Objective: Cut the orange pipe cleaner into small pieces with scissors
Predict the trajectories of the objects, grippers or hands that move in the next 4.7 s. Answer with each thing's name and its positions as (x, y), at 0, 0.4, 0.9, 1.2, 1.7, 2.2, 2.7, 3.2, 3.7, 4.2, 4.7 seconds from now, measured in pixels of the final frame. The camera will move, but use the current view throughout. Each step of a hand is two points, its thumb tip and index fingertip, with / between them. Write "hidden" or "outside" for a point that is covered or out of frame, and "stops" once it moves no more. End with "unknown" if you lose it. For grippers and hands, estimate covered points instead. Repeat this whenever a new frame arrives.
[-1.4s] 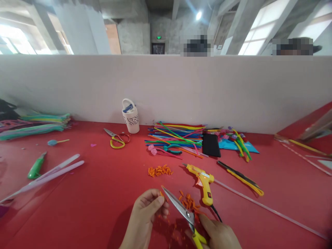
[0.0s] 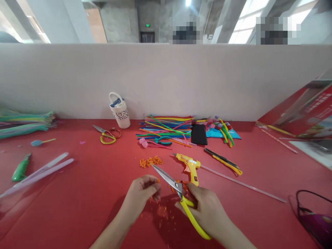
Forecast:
large scissors with yellow and red handles: (179, 193) (179, 196) (178, 199) (178, 200) (178, 200) (179, 199) (188, 191) (182, 192) (179, 198) stops
short orange pipe cleaner piece: (159, 182) (152, 178) (152, 177) (151, 178) (151, 179) (151, 179) (168, 198) (174, 203) (154, 179) (152, 177) (150, 179)
left hand: (161, 184)/(160, 187) (154, 180)/(154, 185) (153, 182)/(155, 184) (153, 182)/(155, 184) (153, 181)/(155, 185) (153, 181)/(155, 184) (170, 198)/(170, 202) (174, 207)/(173, 209) (156, 183)/(155, 185) stops
right hand: (180, 201)/(188, 200) (180, 204)/(188, 203) (176, 208)/(187, 208) (176, 207)/(186, 208) (175, 207)/(186, 208) (178, 207)/(188, 208) (176, 196)/(176, 199) (173, 202)/(178, 204) (177, 209)/(187, 207) (177, 209)/(184, 207) (178, 210)/(186, 209)

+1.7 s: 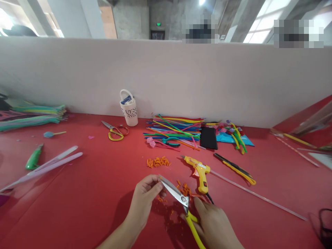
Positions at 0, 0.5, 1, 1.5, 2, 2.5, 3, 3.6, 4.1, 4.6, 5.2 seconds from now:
large scissors with yellow and red handles: (186, 204) (187, 203) (198, 197) (191, 196) (188, 202) (185, 204) (186, 204) (186, 205) (190, 201) (191, 198) (189, 198)
short orange pipe cleaner piece: (160, 180) (161, 180) (178, 201) (183, 208) (163, 180) (161, 178) (160, 180) (159, 180) (171, 192) (181, 209) (180, 206)
left hand: (163, 183)/(164, 186) (163, 182)/(164, 186) (180, 202)/(179, 206) (183, 211)/(182, 214) (165, 184)/(164, 186) (163, 184)/(162, 186) (164, 184)/(164, 188) (164, 184)/(163, 187) (173, 195)/(172, 198) (182, 214)/(182, 214) (177, 209)/(179, 208)
right hand: (184, 211)/(195, 214) (186, 212)/(197, 213) (186, 201)/(186, 204) (182, 206)/(187, 209) (185, 213)/(196, 213) (184, 213)/(192, 212) (186, 214)/(194, 214) (185, 215)/(194, 215) (187, 206)/(192, 212) (182, 207)/(187, 210) (183, 209)/(188, 210)

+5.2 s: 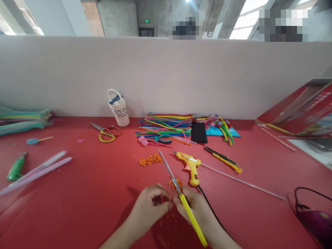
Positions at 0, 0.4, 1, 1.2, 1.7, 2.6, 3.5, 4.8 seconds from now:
large scissors with yellow and red handles: (180, 192) (183, 196) (175, 198) (175, 198) (175, 198) (178, 197) (169, 186) (193, 162)
short orange pipe cleaner piece: (172, 201) (161, 185) (151, 176) (150, 176) (149, 176) (150, 176) (167, 195) hidden
left hand: (169, 204)/(170, 203) (162, 187)/(159, 189) (153, 181)/(150, 184) (152, 180)/(150, 184) (152, 180)/(150, 186) (152, 180)/(151, 182) (166, 199)/(169, 202) (183, 199)/(177, 185)
right hand: (175, 203)/(180, 204) (176, 204)/(189, 204) (174, 207)/(183, 205) (173, 207)/(181, 202) (175, 206)/(183, 206) (175, 205)/(185, 207) (173, 197)/(177, 197) (196, 171)/(195, 172)

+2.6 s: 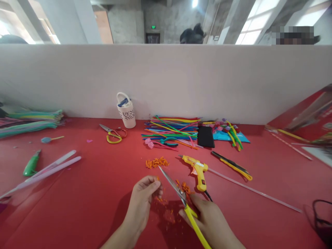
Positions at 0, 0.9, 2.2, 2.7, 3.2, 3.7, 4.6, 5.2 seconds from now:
large scissors with yellow and red handles: (185, 202) (176, 190) (200, 167) (199, 167) (197, 168) (197, 169) (183, 193) (182, 198)
short orange pipe cleaner piece: (158, 179) (174, 199) hidden hidden hidden hidden hidden hidden
left hand: (160, 183)/(158, 185) (173, 203)/(177, 207) (190, 204)/(184, 189) (179, 188)/(175, 183) (162, 164)/(163, 166) unknown
right hand: (182, 210)/(193, 213) (180, 202)/(184, 202) (203, 176)/(203, 177) (201, 176)/(201, 177) (201, 176)/(200, 177) (201, 178)/(200, 177) (183, 204)/(190, 201) (180, 209)/(190, 207)

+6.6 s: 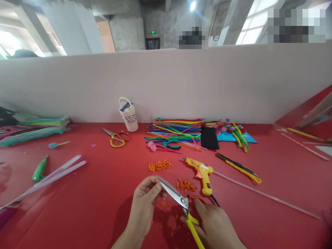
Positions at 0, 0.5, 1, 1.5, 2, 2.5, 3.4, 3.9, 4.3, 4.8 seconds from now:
large scissors with yellow and red handles: (186, 205) (191, 200) (193, 192) (191, 200) (185, 202) (186, 204) (187, 204) (195, 194) (195, 193) (193, 196)
short orange pipe cleaner piece: (158, 181) (167, 186) (184, 209) (175, 195) (159, 179) (159, 179) (158, 180) (177, 196) (185, 208) (183, 207)
left hand: (161, 184)/(161, 185) (169, 190)/(169, 191) (186, 211)/(185, 213) (177, 198)/(175, 200) (161, 184)/(160, 186) (160, 184)/(160, 186) (161, 184)/(160, 186) (177, 197)/(177, 200) (185, 210)/(184, 213) (182, 202)/(182, 212)
right hand: (185, 214)/(194, 214) (186, 204)/(195, 212) (184, 204)/(186, 208) (186, 207)/(197, 210) (185, 215)/(194, 211) (185, 215)/(194, 211) (187, 214)/(198, 213) (187, 201)/(191, 207) (185, 202)/(188, 208) (185, 208)/(190, 211)

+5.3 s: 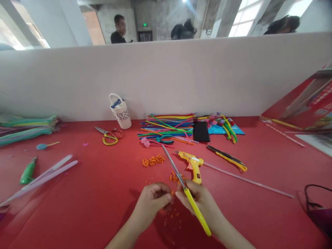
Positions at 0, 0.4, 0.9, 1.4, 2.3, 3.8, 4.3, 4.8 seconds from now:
large scissors with yellow and red handles: (185, 187) (176, 192) (174, 194) (174, 194) (175, 194) (186, 190) (188, 186) (185, 186)
short orange pipe cleaner piece: (173, 194) (152, 174) (149, 172) (149, 172) (148, 172) (174, 201) (176, 197) (174, 194)
left hand: (172, 195)/(171, 196) (153, 177)/(153, 180) (150, 176)/(151, 179) (150, 176)/(150, 179) (150, 175)/(151, 179) (175, 204)/(173, 208) (175, 199)/(173, 202) (174, 196)/(171, 199)
right hand: (177, 195)/(186, 199) (175, 206)/(184, 202) (174, 204)/(181, 200) (174, 203)/(182, 200) (176, 203)/(185, 203) (175, 197)/(179, 200) (177, 195)/(178, 196) (176, 195)/(178, 196)

